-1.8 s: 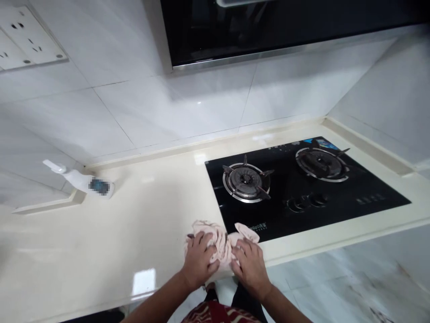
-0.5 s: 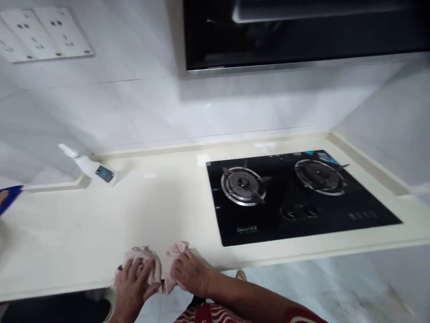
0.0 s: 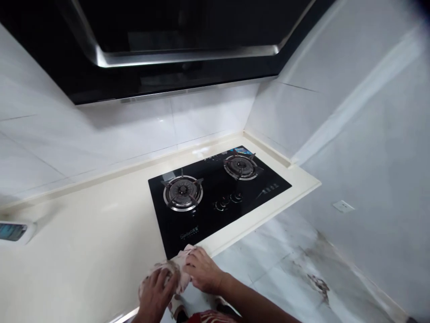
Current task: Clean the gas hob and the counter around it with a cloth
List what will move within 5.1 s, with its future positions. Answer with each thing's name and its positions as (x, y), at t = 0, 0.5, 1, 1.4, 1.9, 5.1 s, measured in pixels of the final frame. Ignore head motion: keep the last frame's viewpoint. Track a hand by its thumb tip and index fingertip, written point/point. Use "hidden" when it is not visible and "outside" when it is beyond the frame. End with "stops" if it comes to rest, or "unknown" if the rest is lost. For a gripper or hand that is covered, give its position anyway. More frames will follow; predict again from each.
pink cloth: (175, 269) (232, 233) (272, 216) (258, 223) (237, 228) (270, 170)
left hand: (167, 286)/(177, 274) (230, 246)/(237, 238) (266, 215)/(262, 207) (223, 227)/(225, 220) (206, 233)/(209, 227) unknown
right hand: (191, 280)/(184, 273) (247, 241)/(237, 232) (284, 206)/(281, 195) (242, 224)/(246, 211) (232, 245)/(229, 229) (264, 160)/(264, 153)

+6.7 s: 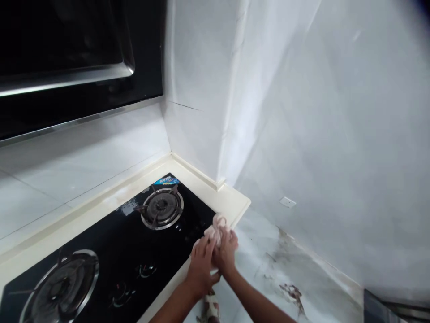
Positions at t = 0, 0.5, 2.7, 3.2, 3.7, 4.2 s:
pink cloth: (216, 233) (216, 255) (207, 239) (219, 225) (220, 230) (220, 222)
left hand: (218, 273)/(213, 244) (213, 267)/(212, 246) (195, 258)/(194, 241) (205, 253)/(208, 240) (202, 252)/(207, 240) (202, 252)/(206, 240)
right hand: (214, 245)/(221, 230) (224, 252)/(223, 241) (228, 222)/(230, 215) (234, 192)/(234, 193) (231, 216)/(227, 204) (227, 196)/(224, 188)

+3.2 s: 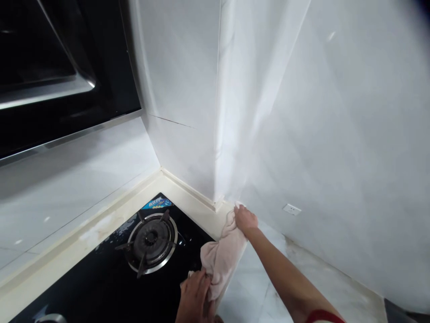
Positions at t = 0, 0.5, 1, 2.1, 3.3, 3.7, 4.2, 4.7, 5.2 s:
pink cloth: (222, 255) (224, 262) (223, 251) (224, 258) (229, 258) (230, 260) (227, 259) (225, 273) (213, 273)
left hand: (208, 300)/(210, 279) (204, 296)/(209, 279) (204, 296)/(209, 280) (206, 296)/(210, 280) (205, 297)/(211, 280) (207, 298)/(211, 282) (210, 302)/(212, 283) (214, 305)/(214, 292) (194, 302)/(195, 288)
right hand: (236, 208)/(236, 210) (235, 240)/(229, 226) (228, 215)/(224, 204) (240, 242)/(236, 233) (253, 215)/(258, 222) (250, 212)/(255, 218) (230, 203)/(231, 206) (228, 242)/(223, 235) (211, 233)/(211, 219)

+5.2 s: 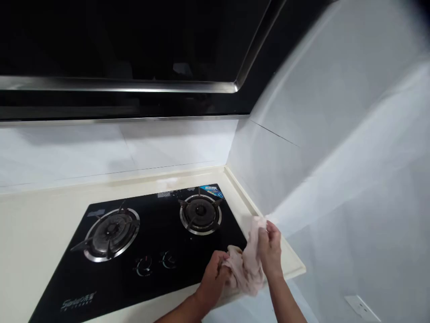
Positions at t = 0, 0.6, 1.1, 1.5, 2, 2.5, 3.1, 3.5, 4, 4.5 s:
pink cloth: (247, 264) (232, 237) (189, 274) (193, 261) (194, 241) (174, 241) (140, 261) (159, 236) (163, 243) (165, 244)
left hand: (223, 268)/(227, 260) (164, 305)/(171, 298) (112, 312)/(120, 305) (48, 316)/(59, 307) (51, 316)/(61, 306) (52, 316)/(62, 305) (54, 315)/(63, 304) stops
right hand: (258, 235)/(261, 225) (228, 231)/(228, 221) (188, 274)/(183, 263) (188, 250)/(187, 244) (160, 224)/(172, 217) (144, 245)/(146, 247) (97, 304)/(103, 301) (157, 230)/(161, 228) (161, 259)/(166, 256) (159, 254)/(162, 244)

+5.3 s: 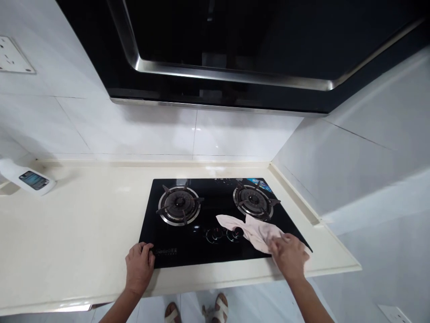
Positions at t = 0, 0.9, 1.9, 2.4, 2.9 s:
pink cloth: (262, 235) (175, 257) (187, 249) (188, 272) (193, 263)
left hand: (149, 252)/(151, 246) (149, 253)/(152, 247) (169, 267)/(170, 256) (164, 268)/(165, 256) (166, 266)/(166, 255)
right hand: (271, 239)/(273, 240) (167, 280)/(166, 269) (199, 219)/(200, 211) (208, 257)/(206, 249) (214, 237)/(213, 228)

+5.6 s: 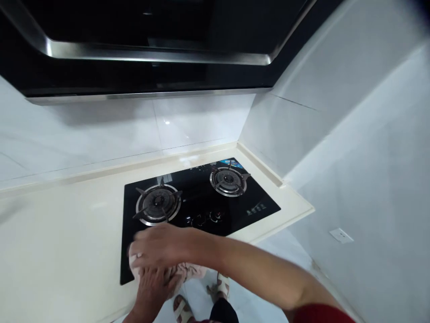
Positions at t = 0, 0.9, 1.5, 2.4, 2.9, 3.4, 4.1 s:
pink cloth: (168, 267) (204, 246) (197, 245) (156, 254) (143, 253) (148, 246) (164, 261)
left hand: (172, 271)/(167, 259) (169, 264)/(170, 252) (176, 275)/(177, 270) (98, 304)/(103, 294) (143, 271)/(140, 256) (163, 240)/(158, 225) (181, 261)/(174, 250)
right hand: (148, 265)/(146, 253) (219, 210)/(217, 205) (209, 223)/(205, 220) (172, 240)/(170, 232) (161, 259)/(152, 251) (190, 258)/(186, 244) (193, 256)/(191, 247)

